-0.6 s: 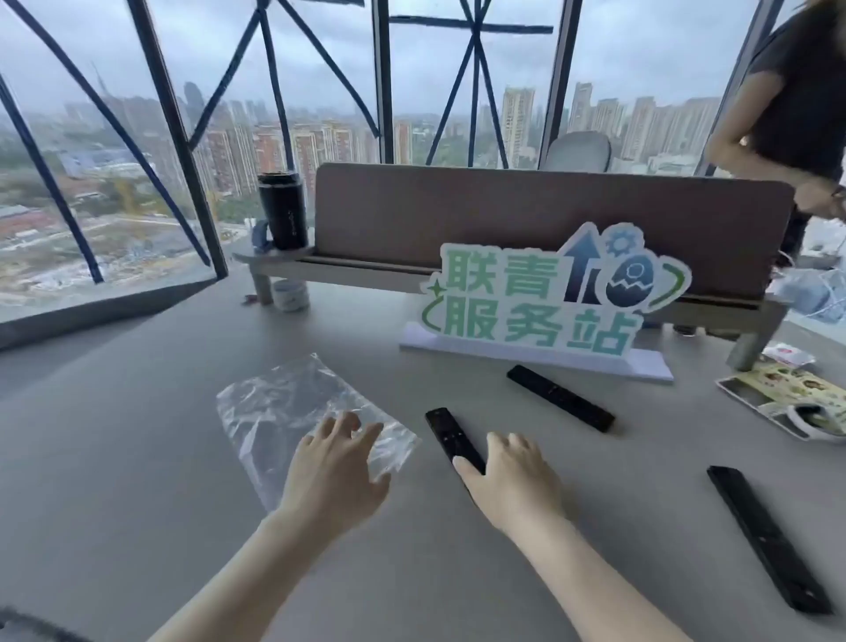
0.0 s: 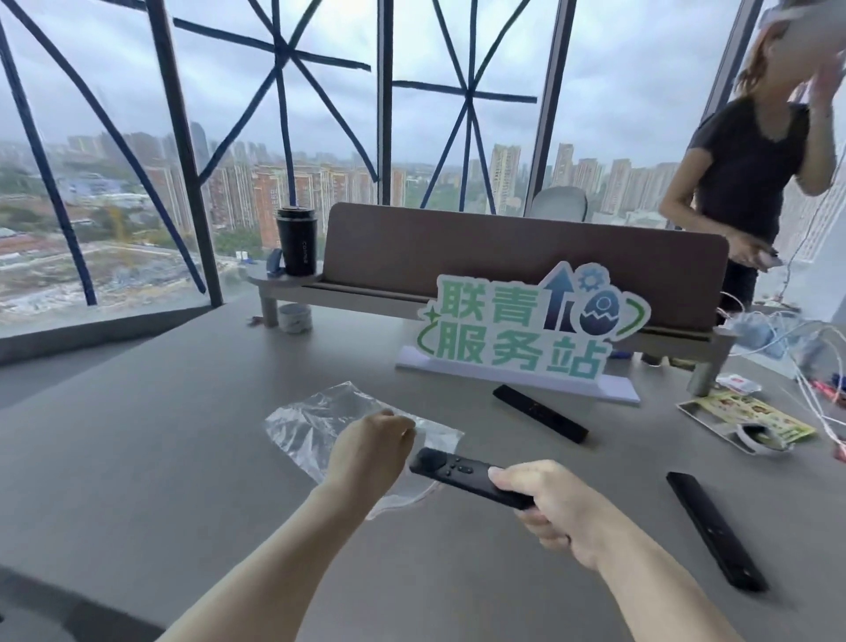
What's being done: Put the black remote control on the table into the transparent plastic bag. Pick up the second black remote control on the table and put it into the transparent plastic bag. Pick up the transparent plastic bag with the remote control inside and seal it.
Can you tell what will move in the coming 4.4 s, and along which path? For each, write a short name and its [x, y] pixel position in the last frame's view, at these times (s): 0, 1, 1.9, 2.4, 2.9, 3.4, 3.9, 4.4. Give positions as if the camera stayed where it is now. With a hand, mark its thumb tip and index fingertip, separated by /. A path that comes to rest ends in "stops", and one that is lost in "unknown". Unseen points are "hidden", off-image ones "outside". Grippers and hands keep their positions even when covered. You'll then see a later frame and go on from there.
transparent plastic zip bag: [354, 443] [432, 438] [449, 461] [444, 465] [431, 470] [455, 469] [518, 468] [583, 516]
black remote control: [472, 478] [435, 468] [435, 468] [435, 468] hidden hidden hidden hidden
black remote control: [541, 413] [569, 426] [446, 453] hidden hidden hidden hidden hidden
black remote control: [715, 529] [715, 529] [717, 522] [580, 535] [454, 478] hidden hidden hidden
left hand: [406, 431]/[401, 445] [480, 393]/[484, 391] [531, 431]/[533, 430] [512, 431]/[513, 426] [482, 451]/[489, 442] [406, 500]/[423, 475] [444, 352]/[445, 329] [495, 357]/[495, 357]
right hand: [490, 475]/[522, 490] [576, 437]/[576, 446] [703, 519]/[730, 531] [598, 559]/[610, 563] [527, 478]/[532, 454] [558, 454]/[533, 460] [624, 321]/[594, 316] [609, 322]/[605, 302]

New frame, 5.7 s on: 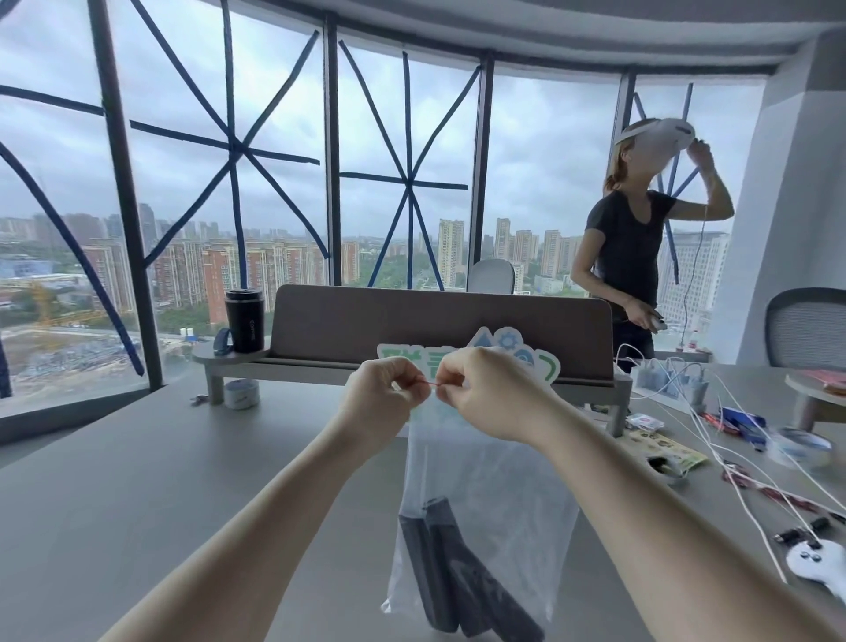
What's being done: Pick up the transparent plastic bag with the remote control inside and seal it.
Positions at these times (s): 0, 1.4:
transparent plastic zip bag: [484, 510] [293, 389]
left hand: [423, 387]/[423, 395] [231, 331]/[236, 332]
right hand: [437, 383]/[436, 394] [336, 328]/[350, 340]

